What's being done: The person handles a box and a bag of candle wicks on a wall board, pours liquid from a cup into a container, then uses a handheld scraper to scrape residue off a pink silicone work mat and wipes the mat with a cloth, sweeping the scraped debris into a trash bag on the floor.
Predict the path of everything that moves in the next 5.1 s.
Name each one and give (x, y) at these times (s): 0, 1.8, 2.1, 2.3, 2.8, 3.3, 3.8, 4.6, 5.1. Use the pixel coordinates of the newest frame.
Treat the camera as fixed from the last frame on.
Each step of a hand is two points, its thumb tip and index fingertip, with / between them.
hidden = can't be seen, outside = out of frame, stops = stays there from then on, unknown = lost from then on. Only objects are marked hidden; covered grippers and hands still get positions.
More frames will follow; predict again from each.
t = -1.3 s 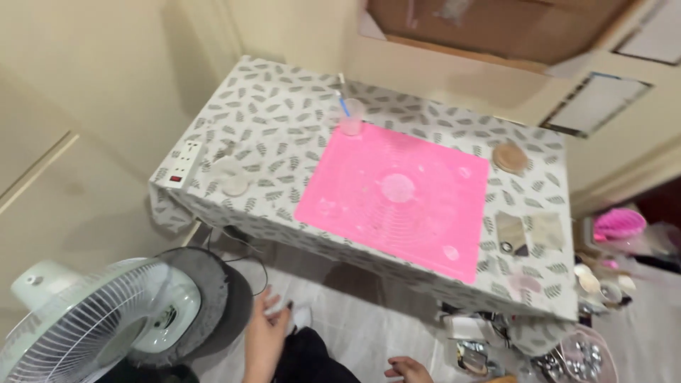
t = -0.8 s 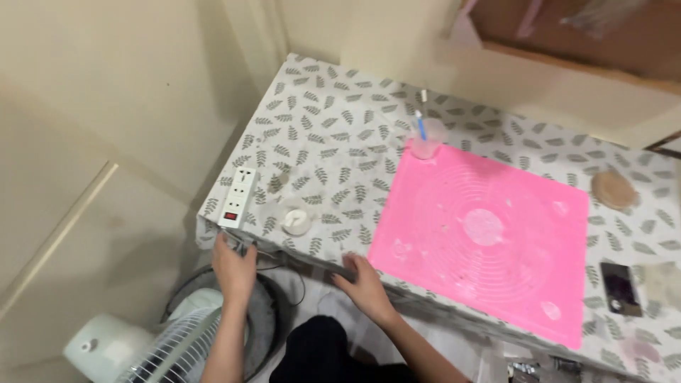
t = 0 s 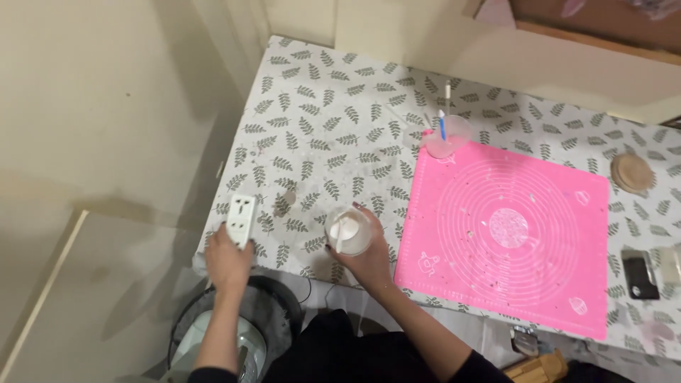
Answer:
white power strip: (239, 223) hidden hidden hidden (260, 303) (260, 303) (260, 303) (260, 303) hidden
clear cup with white wax and spoon: (348, 231) hidden (439, 261) (446, 266) (472, 285) (379, 198) (364, 190) (364, 186) (381, 187)

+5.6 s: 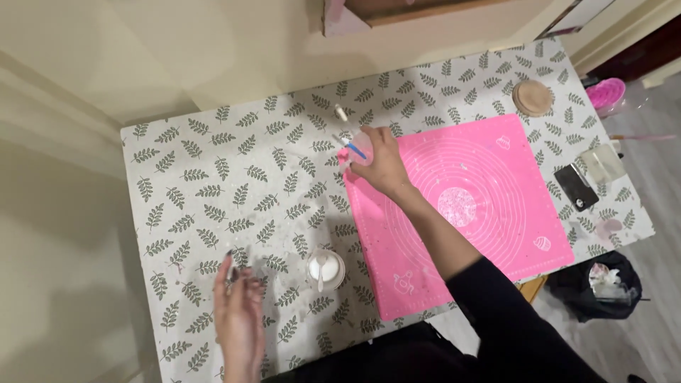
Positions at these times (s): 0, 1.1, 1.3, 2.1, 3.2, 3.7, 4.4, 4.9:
clear cup with white wax and spoon: (325, 269) (321, 281) (320, 275) (597, 304) (598, 226) (524, 242) (512, 248) (523, 242)
translucent measuring cup with blue tool: (360, 150) (431, 250) (466, 257) outside outside (621, 247) (584, 254) (564, 241)
left hand: (239, 280)/(230, 257) (304, 286)/(301, 298) (300, 275)/(289, 282) (608, 305)/(589, 307) (635, 226)/(614, 232) (550, 239)/(539, 246) (541, 243)/(532, 247) (551, 231)/(545, 230)
right hand: (354, 168)/(365, 126) (414, 268)/(436, 225) (449, 271)/(469, 232) outside outside (626, 249)/(636, 243) (587, 255)/(599, 252) (568, 243)/(578, 235)

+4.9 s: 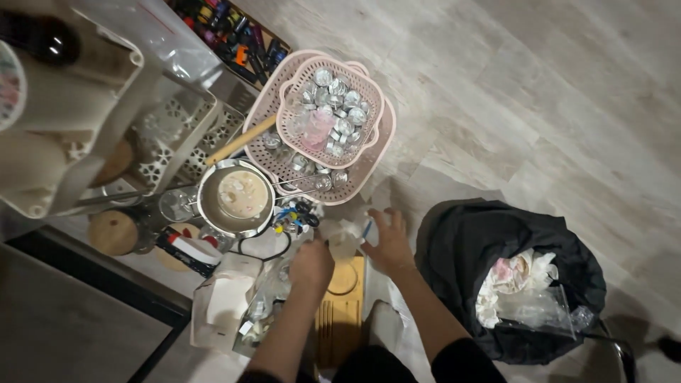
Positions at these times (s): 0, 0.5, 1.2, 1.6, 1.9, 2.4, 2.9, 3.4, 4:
clear cup with white wax and spoon: (336, 240) (332, 233) (348, 219) (348, 219) (348, 219) hidden hidden hidden hidden
left hand: (320, 247)/(317, 242) (325, 235)/(319, 230) (342, 266)/(358, 268) (376, 334)/(375, 321) unknown
right hand: (363, 246)/(370, 212) (361, 251)/(361, 202) (379, 290)/(366, 288) (420, 348)/(414, 345) outside unknown

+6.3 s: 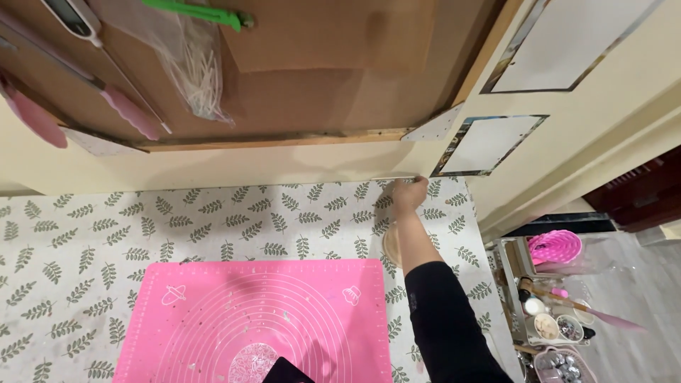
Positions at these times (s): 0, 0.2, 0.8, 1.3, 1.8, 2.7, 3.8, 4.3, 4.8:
thin wooden stick: (394, 178) (394, 178) (394, 178) (394, 178) (388, 175) (376, 178) (606, 374) (538, 339) hidden
right hand: (397, 177)/(407, 179) (388, 176)/(417, 176) (390, 179)/(410, 177) (411, 184)/(413, 173) (402, 187)/(411, 176) (400, 186)/(408, 175) outside (553, 357)/(550, 358) (527, 346)/(530, 351)

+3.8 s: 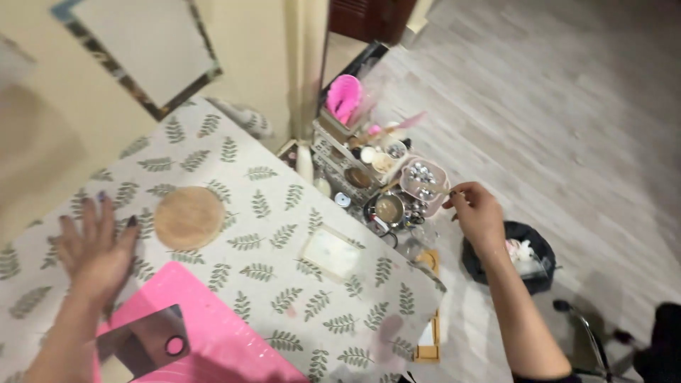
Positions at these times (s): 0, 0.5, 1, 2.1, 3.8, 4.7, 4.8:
thin wooden stick: (436, 193) (410, 181) hidden hidden hidden hidden hidden
round wooden lid: (189, 217) (189, 217) (189, 217) (173, 233) (212, 230) stops
right hand: (452, 196)/(448, 194) (423, 187)/(423, 188) (408, 192)/(412, 192) (187, 250)/(178, 218) (304, 165)/(300, 161) (465, 273)/(460, 270) (441, 269)/(441, 261)

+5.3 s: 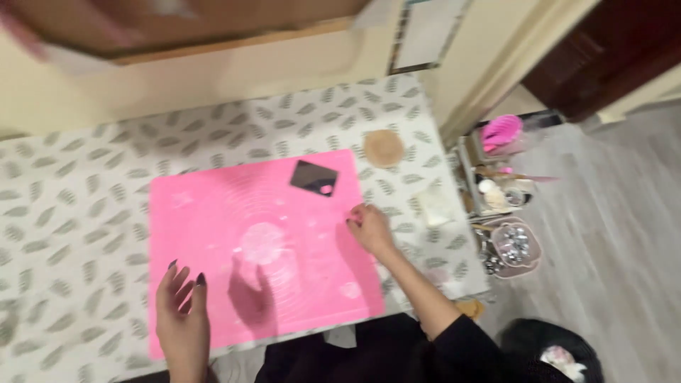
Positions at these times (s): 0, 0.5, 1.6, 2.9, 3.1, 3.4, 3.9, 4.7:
metal scraper with hole: (314, 178) (311, 158) (417, 248) (360, 249) (350, 253) (324, 266) (299, 273) (254, 273)
left hand: (203, 282)/(178, 265) (48, 330)/(39, 316) (390, 332)/(382, 289) (424, 319)/(399, 267) (424, 318)/(398, 269) (414, 307)/(394, 265) (408, 283)/(397, 257) (396, 289)/(391, 263)
right hand: (348, 224)/(352, 216) (316, 183)/(323, 158) (420, 249)/(418, 245) (358, 248)/(357, 248) (351, 254)/(350, 253) (321, 266)/(321, 266) (295, 271)/(296, 270) (250, 274)/(254, 274)

